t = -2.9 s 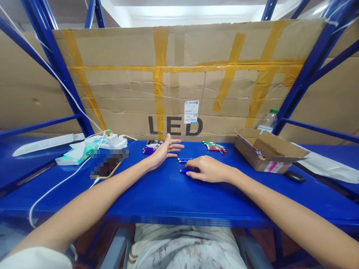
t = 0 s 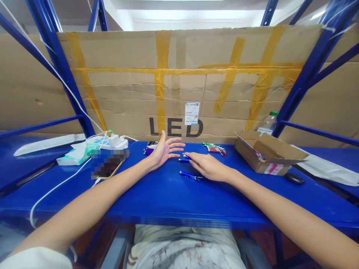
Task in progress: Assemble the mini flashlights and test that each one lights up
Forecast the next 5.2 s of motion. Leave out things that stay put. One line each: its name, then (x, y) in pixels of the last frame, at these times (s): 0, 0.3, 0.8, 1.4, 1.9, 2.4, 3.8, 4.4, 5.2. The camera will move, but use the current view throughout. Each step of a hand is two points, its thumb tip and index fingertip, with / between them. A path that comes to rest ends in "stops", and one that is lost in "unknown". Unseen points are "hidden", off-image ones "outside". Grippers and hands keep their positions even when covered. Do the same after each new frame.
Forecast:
blue mini flashlight pen: (191, 158) (191, 159) (191, 160) (192, 163) (192, 163) (191, 167) (192, 171) stops
left hand: (165, 129)/(183, 140) (165, 129)/(183, 139) (165, 129)/(183, 139) (165, 129)/(183, 139) (166, 129)/(183, 139) (166, 129)/(182, 139) (182, 144)/(183, 147) (183, 148)/(184, 150) (187, 157)/(185, 156)
right hand: (190, 162)/(182, 158) (191, 162)/(182, 158) (190, 164)/(182, 160) (190, 166)/(185, 164) (190, 167)/(188, 166) (191, 170)/(192, 170) (192, 163)/(189, 160) (194, 161)/(193, 161) (189, 157)/(186, 157)

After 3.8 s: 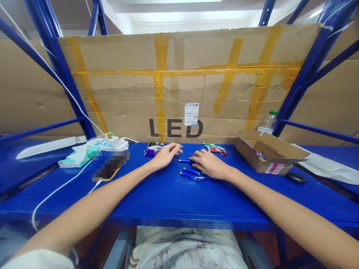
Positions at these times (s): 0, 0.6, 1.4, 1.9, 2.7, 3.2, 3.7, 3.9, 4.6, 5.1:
blue mini flashlight pen: (187, 161) (189, 161) (188, 156) (194, 155) (193, 158) (192, 159) (193, 160) (193, 160) (191, 158) (191, 158)
left hand: (182, 145)/(183, 148) (183, 149)/(184, 151) (188, 157)/(185, 156) (176, 136)/(183, 144) (164, 130)/(181, 139) stops

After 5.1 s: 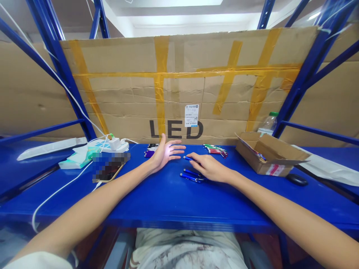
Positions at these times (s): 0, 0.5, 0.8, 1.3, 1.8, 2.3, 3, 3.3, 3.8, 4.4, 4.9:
blue mini flashlight pen: (191, 159) (192, 160) (191, 161) (191, 161) (191, 161) (191, 161) (192, 165) (190, 165) (190, 168) stops
left hand: (165, 132)/(182, 142) (165, 132)/(183, 142) (165, 132)/(183, 142) (165, 132)/(183, 142) (166, 132)/(182, 142) (166, 132)/(183, 142) (189, 160)/(189, 158) (193, 174)/(191, 166) (189, 174)/(186, 168) stops
right hand: (190, 162)/(185, 160) (190, 162)/(185, 159) (190, 163)/(184, 161) (190, 163)/(184, 161) (190, 163)/(184, 161) (190, 164)/(184, 162) (192, 167)/(192, 168) (193, 165)/(194, 166) (194, 166)/(193, 167) (194, 172)/(194, 169) (190, 169)/(196, 169)

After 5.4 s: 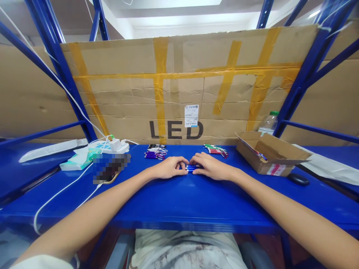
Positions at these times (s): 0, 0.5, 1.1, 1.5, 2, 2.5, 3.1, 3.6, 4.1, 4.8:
blue mini flashlight pen: (191, 171) (216, 160) (217, 158) (217, 158) hidden hidden hidden hidden hidden hidden
blue mini flashlight pen: (191, 169) (215, 157) (216, 156) hidden hidden hidden hidden hidden hidden hidden
blue mini flashlight pen: (191, 167) (215, 155) (215, 154) hidden hidden hidden hidden hidden hidden hidden
left hand: (188, 173)/(190, 166) (189, 170)/(189, 163) (186, 170)/(186, 164) (177, 162)/(178, 162) (150, 155)/(154, 155) (150, 154)/(152, 154) (152, 157)/(154, 156) (152, 157)/(155, 155) (149, 156)/(151, 153) (149, 159)/(150, 157)
right hand: (192, 173)/(190, 167) (218, 163)/(215, 161) (222, 159)/(220, 157) (219, 154)/(217, 154) (211, 161)/(212, 160) (210, 161)/(211, 161) (208, 161)/(208, 160) stops

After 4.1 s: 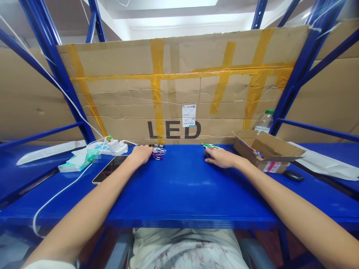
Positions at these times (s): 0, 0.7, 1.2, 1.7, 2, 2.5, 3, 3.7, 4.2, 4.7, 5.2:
bunch of purple mini flashlight pens: (156, 155) (157, 157) (162, 159) (193, 171) (191, 169) (190, 168) (191, 166) stops
left hand: (147, 156)/(150, 153) (148, 159)/(149, 157) (156, 163)/(158, 160) (189, 175)/(191, 166) (187, 171)/(183, 162) (190, 176)/(187, 168) (184, 172)/(178, 166) (183, 167)/(181, 161) (184, 167)/(183, 163) (183, 167)/(182, 164) (183, 167)/(182, 167)

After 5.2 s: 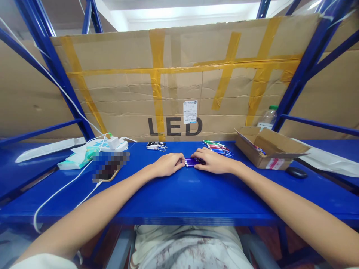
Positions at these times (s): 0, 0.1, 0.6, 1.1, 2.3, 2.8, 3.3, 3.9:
purple mini flashlight pen: hidden hidden hidden hidden (194, 151) (188, 156) (181, 154) (180, 155)
left hand: (184, 164)/(183, 164) (184, 164)/(183, 165) (183, 163)/(181, 162) (182, 163)/(182, 163) (182, 159)/(181, 159) (190, 158)/(186, 160) (187, 157)/(185, 156) (187, 157)/(185, 156)
right hand: (195, 166)/(191, 161) (195, 166)/(191, 161) (194, 167)/(190, 160) (194, 170)/(194, 167) (192, 156)/(191, 154) (190, 161)/(190, 160) (193, 153)/(189, 155) (194, 150)/(191, 152)

